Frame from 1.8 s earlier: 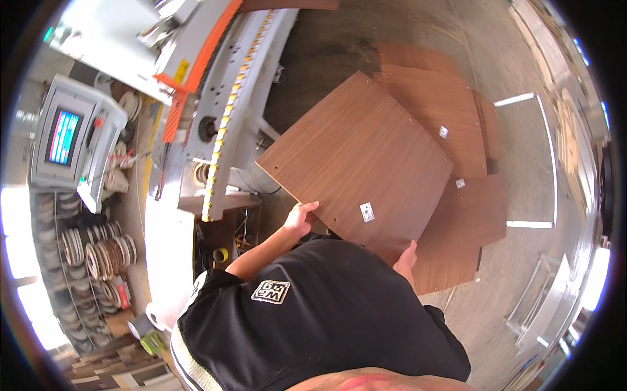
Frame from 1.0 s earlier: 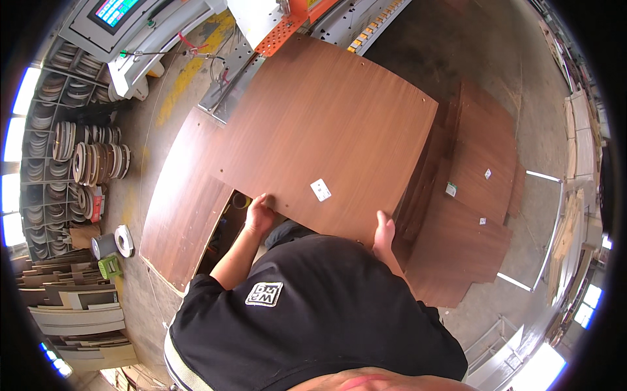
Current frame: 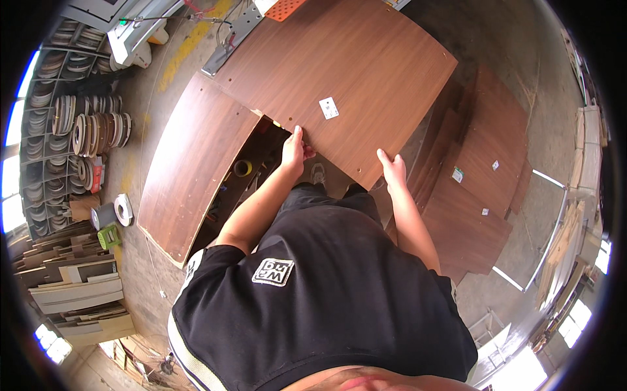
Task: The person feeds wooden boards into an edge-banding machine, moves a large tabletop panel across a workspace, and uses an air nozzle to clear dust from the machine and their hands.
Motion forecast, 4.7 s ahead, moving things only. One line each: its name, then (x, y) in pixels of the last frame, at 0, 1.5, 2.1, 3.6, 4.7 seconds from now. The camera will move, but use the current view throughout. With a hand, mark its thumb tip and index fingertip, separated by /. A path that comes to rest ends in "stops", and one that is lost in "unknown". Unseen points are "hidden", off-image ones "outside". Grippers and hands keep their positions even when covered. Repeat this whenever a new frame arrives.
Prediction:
large brown board with white label: (338, 83) outside stops
large brown board with white and green labels: (493, 144) (493, 144) (494, 157) (443, 162) (314, 97)
left hand: (299, 127)/(303, 139) (449, 134)/(446, 136) (465, 135)/(457, 135) (394, 164)/(395, 161) (273, 163)/(278, 173)
right hand: (380, 150)/(384, 155) (405, 232)/(397, 233) (415, 224)/(408, 224) (434, 251)/(425, 246) (352, 191)/(353, 193)

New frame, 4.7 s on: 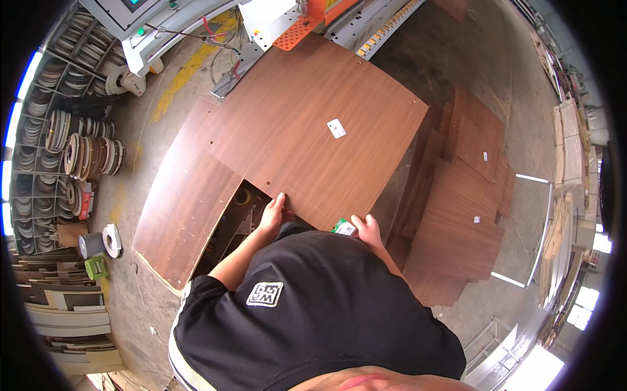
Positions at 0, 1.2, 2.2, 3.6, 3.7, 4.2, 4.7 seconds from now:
large brown board with white and green labels: (318, 132) (456, 36) stops
small brown board with white label: (478, 139) (478, 139) (478, 139) (478, 161) (481, 161) (471, 160) (420, 123)
left hand: (282, 194)/(286, 204) (338, 156)/(341, 164) (437, 149)/(436, 149) (456, 138)/(451, 138) (455, 143)/(450, 144) (428, 163)/(427, 162) (367, 175)/(365, 167)
right hand: (355, 217)/(356, 218) (400, 204)/(396, 204) (404, 244)/(399, 245) (408, 231)/(402, 232) (409, 236)/(402, 235) (425, 229)/(420, 229) (428, 202)/(425, 202)

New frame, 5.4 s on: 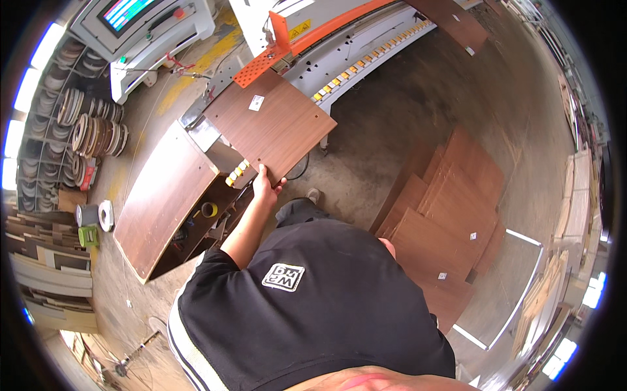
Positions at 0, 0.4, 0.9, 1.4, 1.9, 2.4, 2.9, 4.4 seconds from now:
small brown board with white label: (269, 122) (291, 85) (376, 82) outside stops
large brown panel with notched corner: (431, 266) (431, 266) (431, 266) (431, 266) (429, 270) (409, 285) (386, 281) (351, 216)
left hand: (262, 164)/(271, 168) (279, 147)/(288, 152) (308, 116)/(317, 122) (361, 188)/(357, 190) (403, 214)/(408, 200) (341, 255)/(340, 241) (395, 248)/(400, 243) (256, 219)/(256, 226)
right hand: (376, 240)/(375, 239) (369, 248)/(369, 249) (360, 257)/(357, 257) (326, 279)/(324, 279) (290, 306)/(286, 304) (316, 288)/(309, 285) (317, 320)/(303, 308) (405, 312)/(398, 308)

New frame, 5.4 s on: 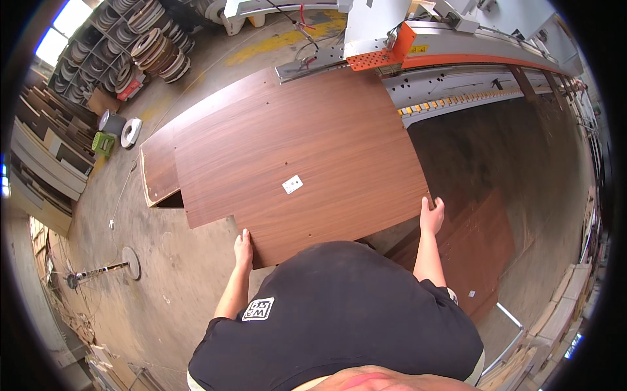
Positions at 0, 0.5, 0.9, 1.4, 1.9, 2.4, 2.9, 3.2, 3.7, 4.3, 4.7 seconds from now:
large brown panel with notched corner: (299, 161) (323, 148) (346, 143) (369, 137) (484, 123) stops
small brown board with white label: (465, 283) (465, 283) (465, 283) (465, 283) (465, 283) (465, 283) (390, 289) (393, 292) (384, 303) (405, 219) (374, 156)
left hand: (245, 230)/(250, 235) (267, 219)/(271, 223) (303, 204)/(307, 211) (348, 200)/(343, 206) (302, 214)/(297, 214) (317, 197)/(313, 198) (325, 252)/(321, 251) (312, 230)/(307, 229) (342, 253)/(338, 251) (310, 194)/(307, 195) (293, 175)/(292, 178)
right hand: (425, 198)/(436, 200) (404, 202)/(400, 208) (431, 187)/(426, 194) (419, 196)/(413, 204) (354, 252)/(354, 256) (335, 307)/(330, 305) (361, 305)/(352, 303) (366, 315)/(357, 309) (357, 337)/(348, 327) (401, 274)/(394, 263) (399, 210)/(389, 205)

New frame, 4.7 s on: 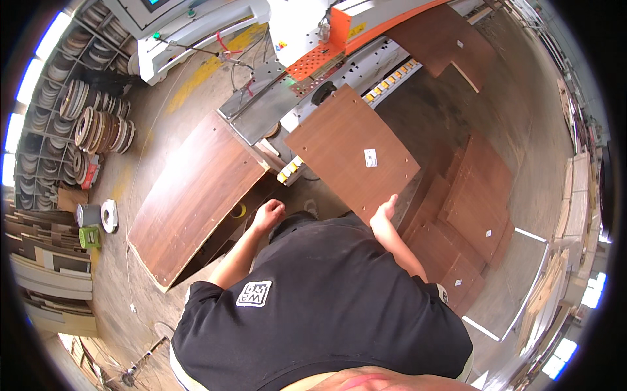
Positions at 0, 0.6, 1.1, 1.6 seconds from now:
small brown board with white label: (353, 152) (324, 118) (324, 119) (330, 115)
left hand: (283, 205)/(284, 208) (249, 164)/(251, 166) stops
right hand: (397, 195)/(385, 192) (351, 152)/(352, 162) (338, 178)/(341, 189) (342, 165)/(347, 176)

